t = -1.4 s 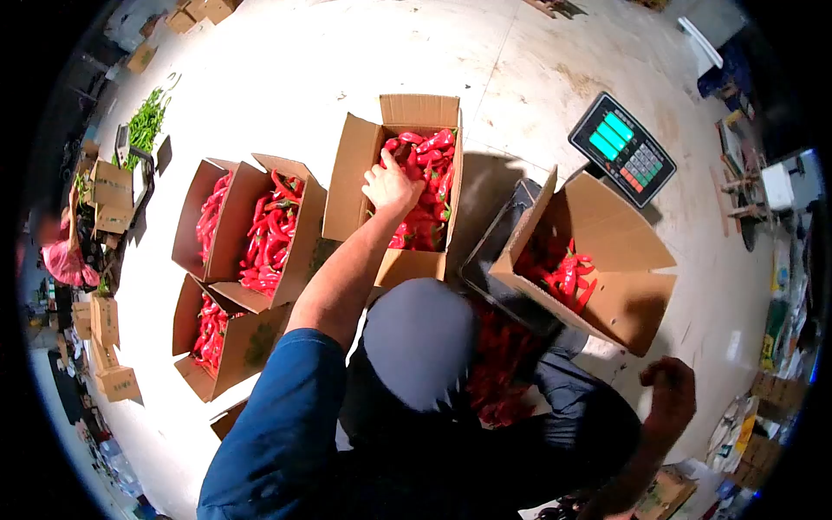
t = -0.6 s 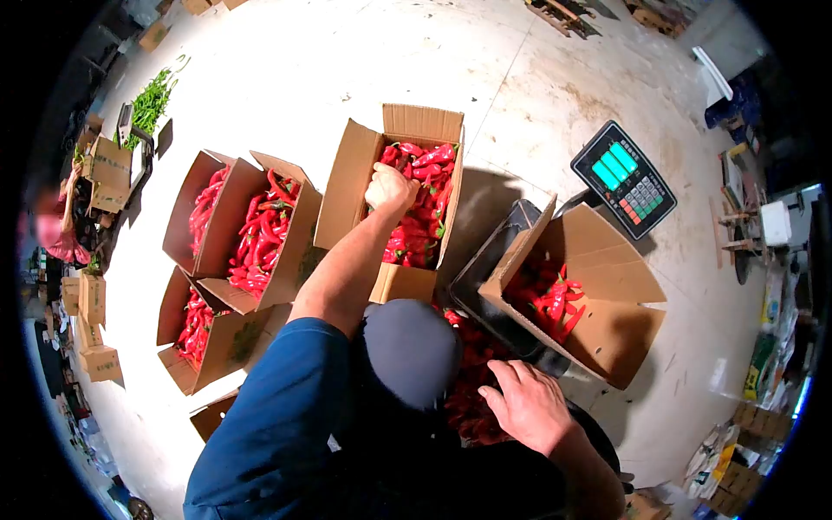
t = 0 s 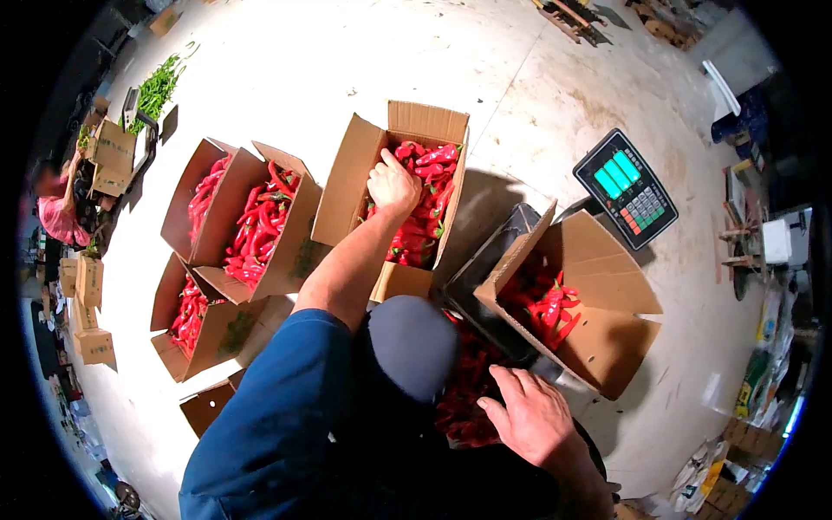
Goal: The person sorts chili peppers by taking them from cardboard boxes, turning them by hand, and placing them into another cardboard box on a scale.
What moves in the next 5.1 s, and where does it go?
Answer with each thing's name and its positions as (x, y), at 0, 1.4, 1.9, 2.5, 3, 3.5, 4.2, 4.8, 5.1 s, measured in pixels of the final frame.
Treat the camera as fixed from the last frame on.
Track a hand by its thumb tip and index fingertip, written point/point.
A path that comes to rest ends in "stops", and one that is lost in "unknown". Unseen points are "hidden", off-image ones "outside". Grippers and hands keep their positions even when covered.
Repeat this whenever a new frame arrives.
dark-streaked red chili pepper: hidden (616, 280) (613, 290) (644, 291) hidden hidden hidden hidden hidden
straight red chili pepper: hidden (461, 334) (524, 271) (534, 272) (551, 291) (601, 290) (615, 302) (624, 316) hidden
red chili pepper with thick green stem: hidden (559, 219) (563, 216) (568, 216) (577, 224) (573, 227) (578, 234) (592, 265) (608, 296)
short red chili pepper: hidden (471, 296) hidden hidden (518, 308) (535, 296) (539, 303) (543, 302) (539, 328)
left hand: (408, 176)/(382, 153) (558, 292)/(575, 282) (567, 278)/(581, 254) (590, 250)/(590, 253) (610, 250)/(599, 253) (607, 254)/(622, 244) (614, 267)/(607, 269) (599, 251)/(619, 265) (623, 308)/(621, 310)
right hand: (484, 403)/(497, 371) (648, 315)/(664, 241) (656, 274)/(652, 271) (696, 295)/(686, 271) (567, 316)/(584, 300) (615, 315)/(593, 301) (650, 307)/(600, 303) (661, 310)/(663, 299) (645, 300)/(642, 285)

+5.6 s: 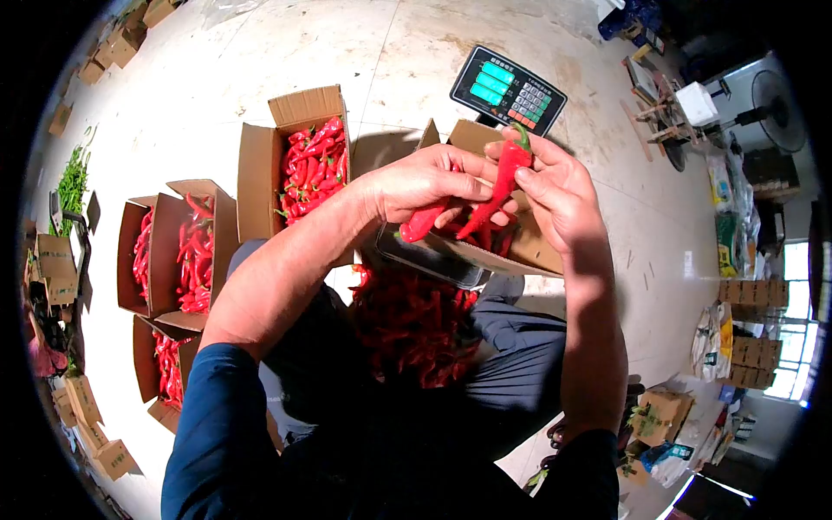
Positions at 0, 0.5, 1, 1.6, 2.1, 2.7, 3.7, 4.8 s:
red chili pepper with thick green stem: (504, 179) (503, 174) (525, 208) hidden hidden hidden hidden hidden
short red chili pepper: (424, 220) (429, 221) (437, 173) (471, 129) (488, 137) (502, 204) hidden hidden
left hand: (494, 188)/(511, 189) (501, 184)/(494, 179) (429, 104)/(448, 110) (439, 125)/(471, 90) (469, 128)/(483, 111) (332, 27)/(340, 22) (309, 140)/(306, 125) (312, 96)/(310, 95)
right hand: (520, 167)/(504, 134) (535, 157)/(514, 130) (534, 180)/(540, 152) (507, 155)/(501, 149) (528, 153)/(511, 156) (527, 203)/(530, 178) (475, 215)/(476, 188) (460, 229)/(466, 201)

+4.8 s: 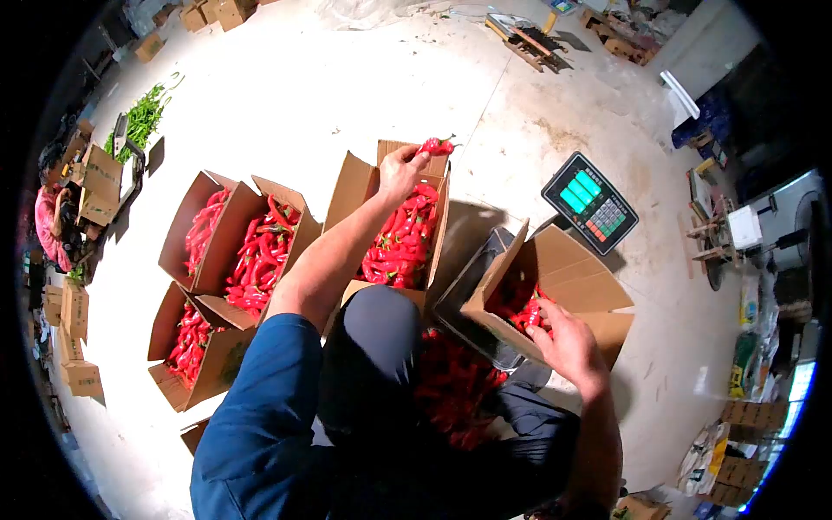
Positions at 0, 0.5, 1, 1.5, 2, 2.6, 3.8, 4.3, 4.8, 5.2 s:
broad tapered red chili pepper: (434, 148) (586, 255) (639, 296) (625, 298) (620, 313) (582, 321) (576, 293) hidden hidden hidden
glossy red chili pepper: hidden (554, 249) (598, 325) (571, 302) (496, 431) hidden hidden hidden hidden hidden
left hand: (426, 156)/(422, 152) (540, 230)/(553, 234) (580, 332)/(598, 285) (552, 315)/(562, 277) (544, 365)/(547, 341) (576, 325)/(568, 309) (558, 296)/(557, 277) (392, 176)/(394, 169) (432, 244)/(428, 213) (426, 237)/(419, 223)
right hand: (532, 328)/(542, 304) (578, 291)/(583, 258) (647, 297)/(647, 267) (641, 297)/(638, 267) (620, 313)/(620, 282) (569, 334)/(583, 316) (592, 313)/(595, 299) (572, 317)/(580, 296) (547, 316)/(552, 292) (543, 322)/(548, 297)

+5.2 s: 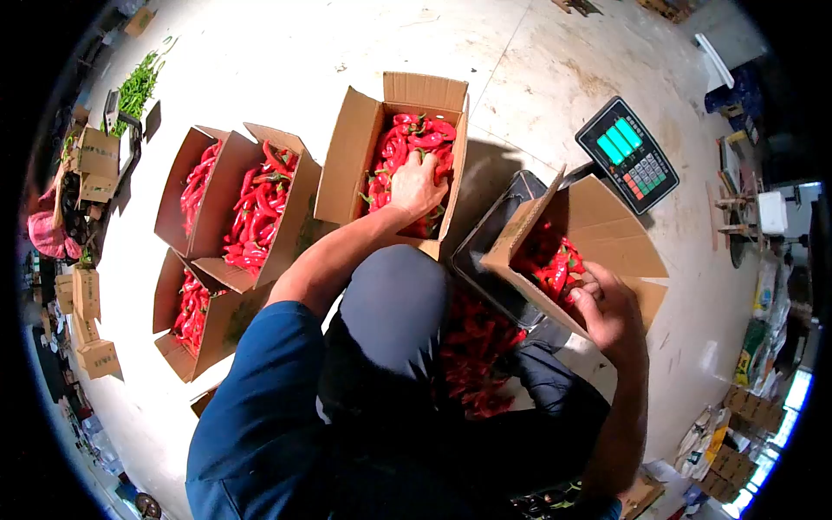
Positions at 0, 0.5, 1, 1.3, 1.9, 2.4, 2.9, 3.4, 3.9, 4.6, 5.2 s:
curved red chili pepper: hidden hidden (372, 131) (476, 136) (588, 292) (659, 278) (617, 292) (621, 252) (629, 246) hidden hidden
slender bent red chili pepper: hidden hidden (410, 90) (547, 71) (557, 75) (583, 292) (582, 291) (586, 273) (552, 170) (600, 228) (624, 242)
curved red chili pepper with large green cap: hidden hidden (388, 101) (511, 86) (529, 99) (554, 279) (553, 281) (557, 262) (509, 169) (569, 257) (569, 230)
long pointed red chili pepper: hidden hidden (398, 137) (516, 152) (540, 162) (501, 301) (503, 296) (508, 284) (474, 222) (531, 288) (533, 272)
left hand: (443, 180)/(435, 164) (408, 116)/(402, 119) (381, 88)/(390, 92) (500, 58)/(508, 75) (511, 67)/(532, 86) (596, 278)/(593, 268) (602, 280)/(598, 268) (600, 251)/(596, 247) (550, 143)/(542, 142) (610, 261)/(621, 165) (615, 214)/(605, 172)
right hand: (579, 294)/(586, 264) (577, 294)/(583, 265) (558, 281)/(563, 253) (549, 226)/(536, 199) (624, 271)/(610, 239) (684, 249)/(669, 229) (632, 245)/(602, 254) (627, 268)/(613, 248) (638, 260)/(629, 251) (625, 258)/(613, 254) (631, 272)/(640, 260)

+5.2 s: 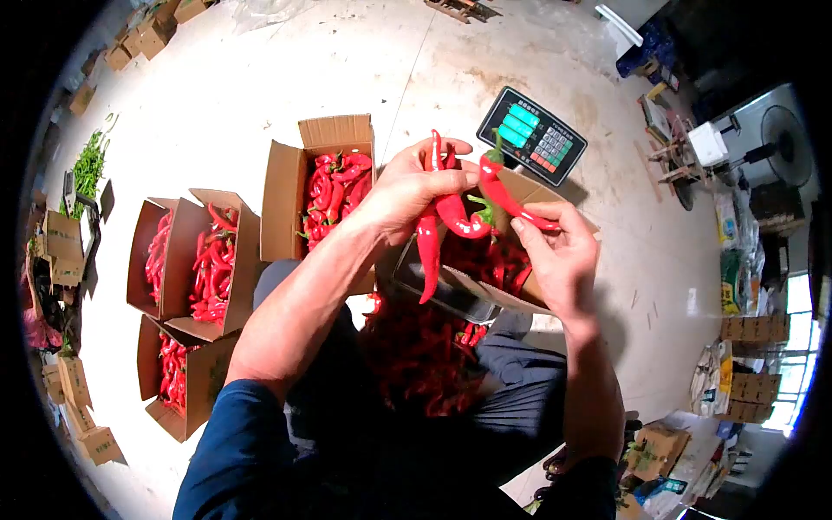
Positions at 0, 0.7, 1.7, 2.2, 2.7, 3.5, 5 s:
curved red chili pepper with large green cap: (449, 204) (465, 219) (464, 204) (482, 185) (511, 179) (533, 179) hidden
long pointed red chili pepper: (428, 247) (444, 243) (449, 246) (436, 259) (436, 256) (436, 237) (515, 194)
small twisted red chili pepper: hidden hidden hidden hidden (459, 173) (439, 161) (465, 177)
left hand: (479, 176)/(471, 149) (484, 189)/(477, 150) (484, 174)/(466, 146) (493, 191)/(485, 142) (489, 177)/(501, 162) (431, 109)/(469, 121) (494, 167)/(501, 165)
right hand: (520, 222)/(526, 209) (541, 206)/(522, 195) (518, 239)/(529, 208) (499, 227)/(506, 196) (541, 208)/(500, 223) (547, 206)/(531, 206) (518, 210)/(503, 216)

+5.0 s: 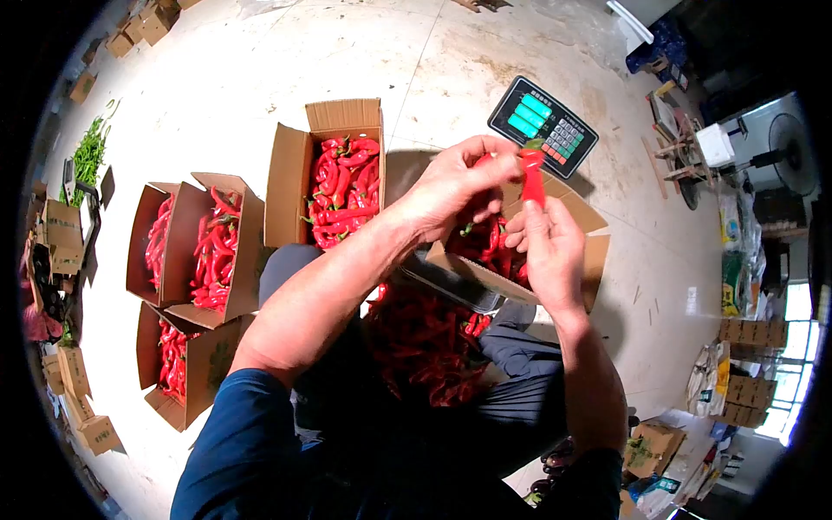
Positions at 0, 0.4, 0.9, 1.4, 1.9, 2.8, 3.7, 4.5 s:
small twisted red chili pepper: (484, 165) (477, 177) (491, 176) (514, 171) (545, 181) hidden hidden hidden
left hand: (514, 156)/(520, 154) (461, 134)/(498, 110) (493, 160)/(475, 116) (508, 175)/(519, 147) (331, 38)/(351, 43) (353, 193)/(348, 174) (361, 189)/(350, 166) (337, 180)/(333, 159)
right hand: (535, 201)/(520, 206) (510, 216)/(510, 210) (487, 219)/(504, 192) (542, 204)/(512, 201) (531, 203)/(533, 208) (488, 255)/(496, 233) (491, 261)/(497, 240) (485, 262)/(489, 242)

